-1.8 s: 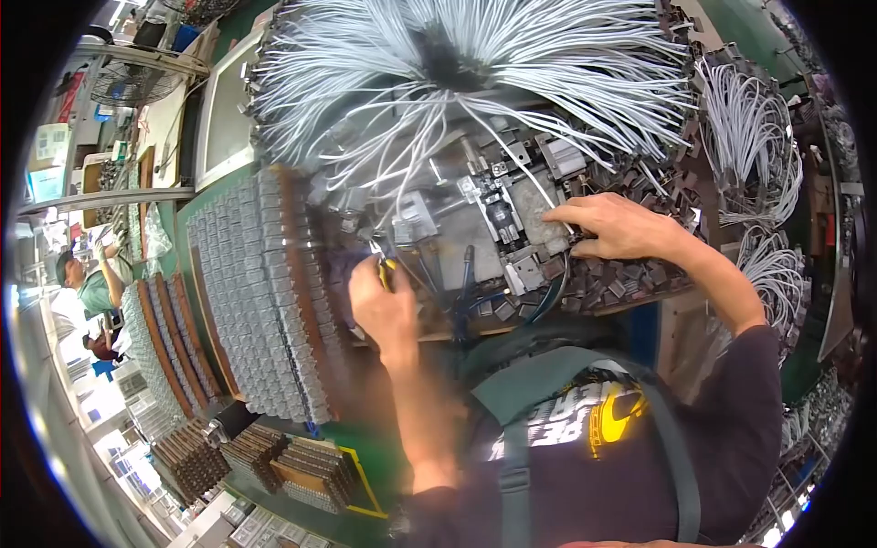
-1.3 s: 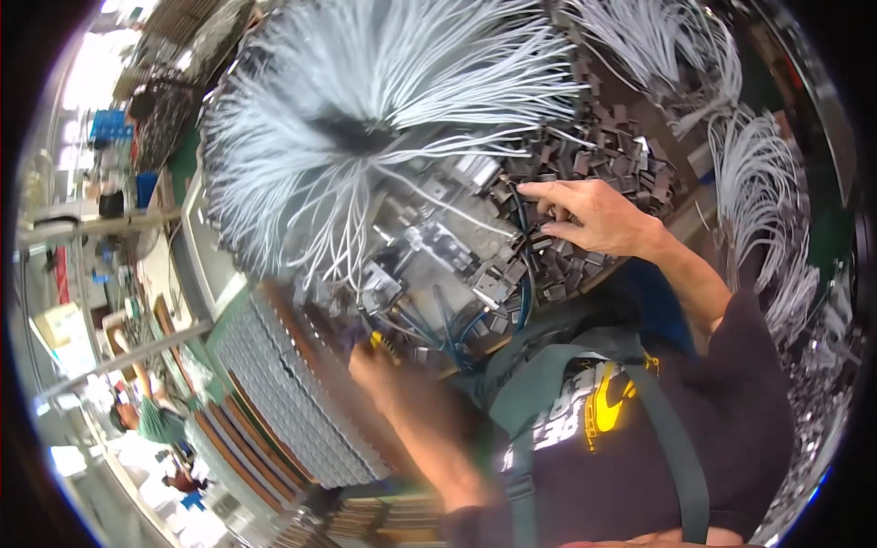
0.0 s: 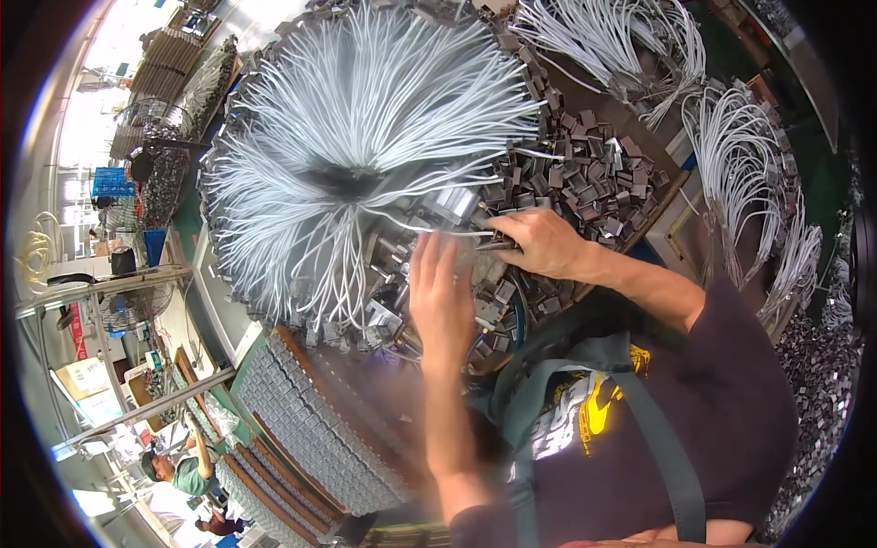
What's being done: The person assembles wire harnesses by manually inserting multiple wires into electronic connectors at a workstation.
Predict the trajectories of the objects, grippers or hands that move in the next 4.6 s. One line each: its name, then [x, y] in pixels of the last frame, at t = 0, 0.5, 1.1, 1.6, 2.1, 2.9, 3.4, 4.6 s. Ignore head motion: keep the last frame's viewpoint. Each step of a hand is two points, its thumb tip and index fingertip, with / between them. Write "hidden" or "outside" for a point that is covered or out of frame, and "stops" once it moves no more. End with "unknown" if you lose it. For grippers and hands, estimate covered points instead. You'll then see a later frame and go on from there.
yellow-handled pliers: [502, 242] [476, 181] [536, 166] [539, 183] [500, 178] [521, 171] [469, 230] [376, 384]
white cable: [415, 229] [392, 200] [389, 201] [389, 201] [384, 198] [383, 202] [363, 238] [373, 261]
left hand: [463, 268]/[454, 241] [449, 200]/[452, 202] [447, 180]/[449, 199] [453, 182]/[451, 197] [446, 189]/[448, 201] [437, 198]/[445, 200] [417, 217]/[441, 225] [493, 325]/[446, 305]
right hand: [501, 255]/[493, 227] [481, 204]/[473, 176] [526, 189]/[513, 134] [525, 190]/[512, 127] [498, 192]/[468, 144] [521, 189]/[495, 133] [464, 251]/[425, 219] [498, 284]/[468, 293]

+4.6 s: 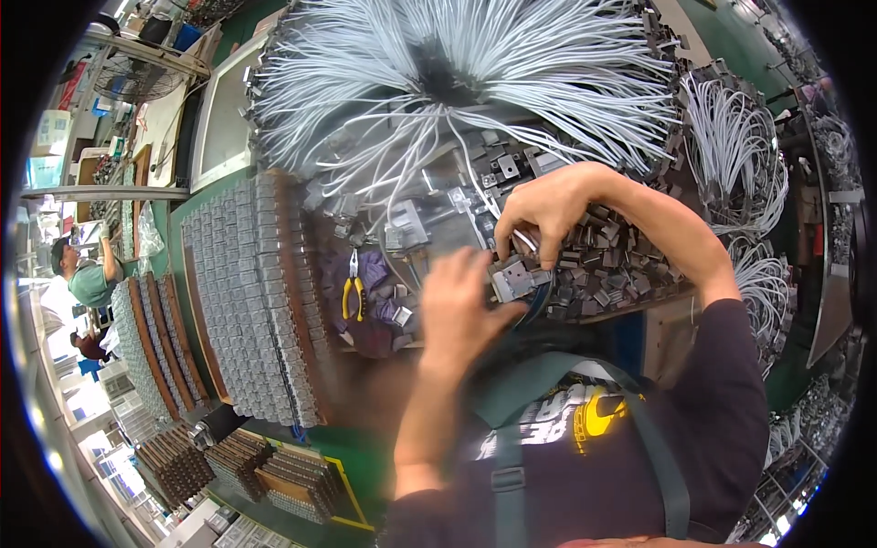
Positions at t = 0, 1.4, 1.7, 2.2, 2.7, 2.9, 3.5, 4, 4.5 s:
white cable: [470, 167] [438, 191] [434, 186] [446, 166] [471, 156] [474, 154] [472, 153] [461, 159] [453, 151]
gray connector: hidden [453, 292] [449, 286] [458, 278] [469, 260] [469, 258] [469, 225] hidden hidden
left hand: [512, 299]/[488, 254] [472, 305]/[451, 268] [463, 291]/[435, 261] [471, 285]/[449, 261] [481, 270]/[465, 242] [482, 265]/[466, 242] [479, 227]/[463, 216] [459, 251]/[443, 232] [203, 259]/[196, 253]
right hand: [549, 267]/[510, 256] [469, 280]/[444, 248] [451, 260]/[456, 250] [455, 245]/[467, 233] [472, 239]/[484, 228] [471, 236]/[483, 227] [484, 251]/[491, 212] [494, 231]/[489, 201] [516, 177]/[507, 130]

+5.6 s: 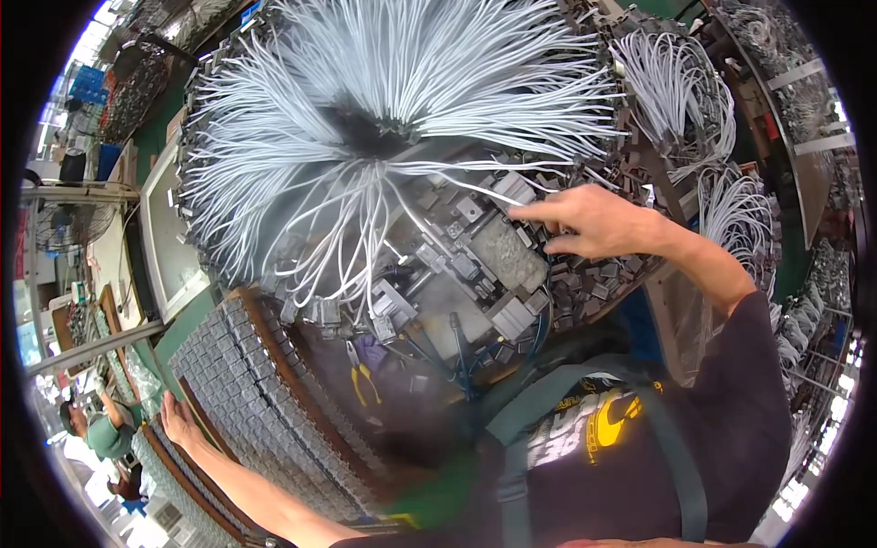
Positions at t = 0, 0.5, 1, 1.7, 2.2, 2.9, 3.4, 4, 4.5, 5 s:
white cable: [473, 188] [502, 224] [486, 200] [473, 197] [474, 207] [456, 212] [456, 209] [458, 211] [437, 205] [440, 214]
gray connector: hidden [232, 384] [467, 259] [467, 297] [479, 306] [477, 324] [473, 312] [470, 283] hidden hidden
left hand: [168, 398]/[165, 395] [261, 390]/[221, 349] [488, 269]/[459, 234] [473, 312]/[448, 274] [495, 319]/[469, 279] [483, 329]/[451, 301] [477, 316]/[459, 302] [471, 285]/[437, 275] [435, 322]/[417, 304] [437, 312]/[428, 295]
right hand: [553, 249]/[517, 210] [551, 285]/[539, 281] [556, 265]/[544, 252] [498, 291]/[483, 259] [501, 292]/[474, 269] [477, 297]/[473, 282] [479, 291]/[482, 273] [490, 313]/[486, 261] [469, 274]/[459, 250] [540, 168]/[544, 159]

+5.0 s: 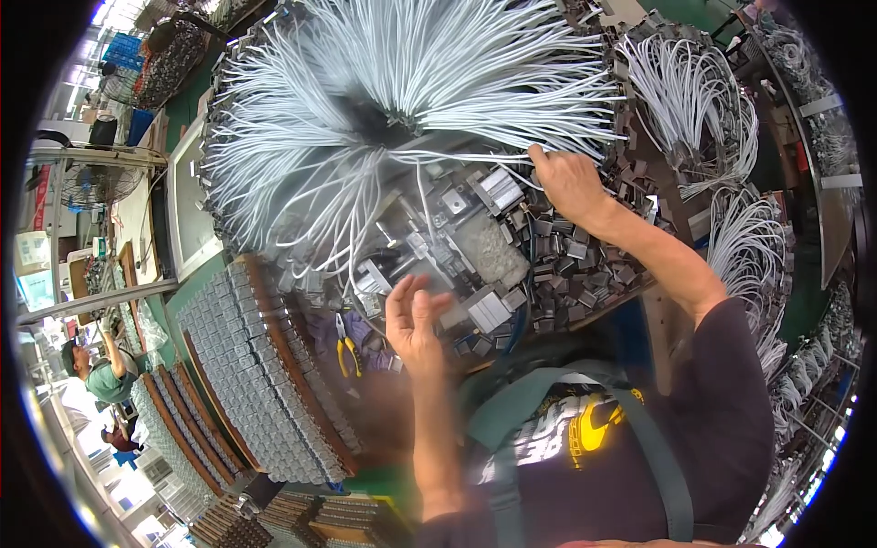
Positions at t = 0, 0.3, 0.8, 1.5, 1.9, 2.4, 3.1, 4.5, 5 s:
white cable: [480, 158] [475, 151] [465, 158] [450, 183] [452, 205] [474, 182] [478, 158] [447, 180] [447, 191]
gray connector: hidden hidden hidden hidden hidden hidden [215, 322] [456, 285] [464, 289]
left hand: [414, 293]/[411, 277] [415, 298]/[414, 281] [405, 305]/[405, 287] [188, 342]/[185, 342] [190, 322]/[191, 322] [186, 326]/[188, 324] [232, 329]/[199, 299] [467, 301]/[448, 256] [484, 305]/[459, 259]
right hand: [540, 167]/[543, 158] [538, 154]/[540, 149] [519, 170]/[531, 169] [560, 244]/[549, 224] [546, 292]/[537, 269] [549, 266]/[534, 246] [549, 246]/[550, 241] [492, 283]/[469, 252] [491, 286]/[458, 252]

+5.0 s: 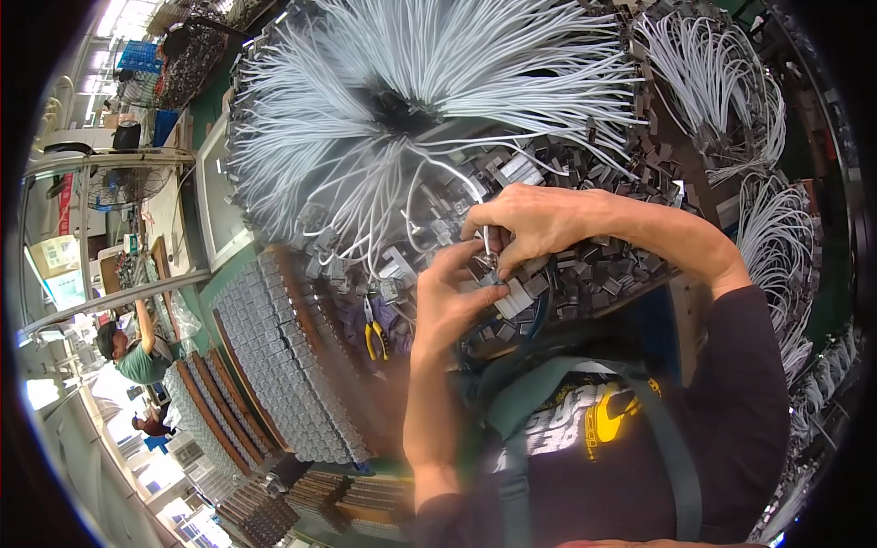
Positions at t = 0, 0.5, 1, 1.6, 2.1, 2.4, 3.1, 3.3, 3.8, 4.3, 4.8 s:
white cable: [463, 179] [456, 189] [446, 196] [456, 186] [450, 189] [433, 196] [428, 193] [428, 193] [428, 193] [428, 193] hidden
white cable: hidden hidden hidden hidden hidden hidden [490, 141] [491, 139] [460, 159] [495, 141] [476, 166]
gray connector: [485, 275] [486, 292] [483, 302] [478, 284] [478, 254] hidden hidden hidden hidden hidden hidden
left hand: [505, 292]/[481, 246] [502, 313]/[488, 264] [495, 312]/[461, 270] [485, 286]/[468, 272] [475, 261]/[460, 254] [447, 281]/[439, 268] [350, 262]/[348, 253] [292, 275]/[290, 268] [216, 315]/[216, 311] [201, 317]/[201, 312] [429, 268]/[408, 224]
right hand: [510, 274]/[478, 239] [505, 288]/[477, 256] [493, 285]/[465, 258] [474, 260]/[486, 252] [493, 272]/[485, 236] [483, 259]/[470, 229] [559, 170]/[559, 158] [561, 163]/[564, 159] [539, 219]/[529, 212] [582, 215]/[571, 194] [528, 238]/[517, 219]

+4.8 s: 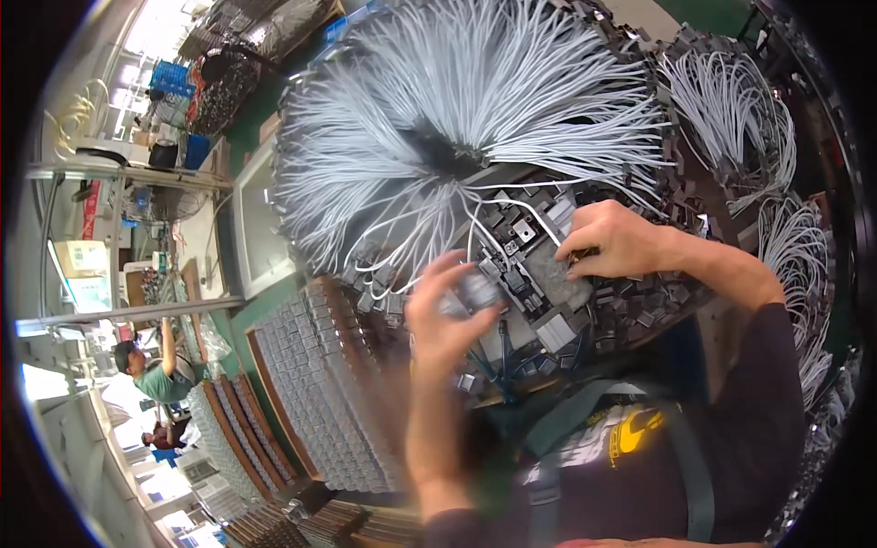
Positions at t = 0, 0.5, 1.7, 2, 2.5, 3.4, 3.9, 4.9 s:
white cable: [529, 210] [512, 208] [500, 219] [499, 221] [491, 227] [501, 226] [497, 222] [491, 224]
gray connector: [474, 292] [473, 265] [516, 308] [517, 311] [518, 317] [519, 305] [513, 283] [494, 269]
left hand: [485, 303]/[466, 262] [477, 288]/[483, 242] [528, 318]/[506, 280] [531, 321]/[508, 283] [530, 325]/[500, 297] [523, 309]/[511, 296] [522, 284]/[489, 272] [504, 277]/[478, 250]
right hand: [575, 276]/[565, 258] [575, 285]/[556, 277] [534, 297]/[510, 277] [530, 301]/[508, 280] [517, 298]/[502, 286] [518, 289]/[526, 284] [537, 296]/[518, 267] [531, 285]/[521, 266]

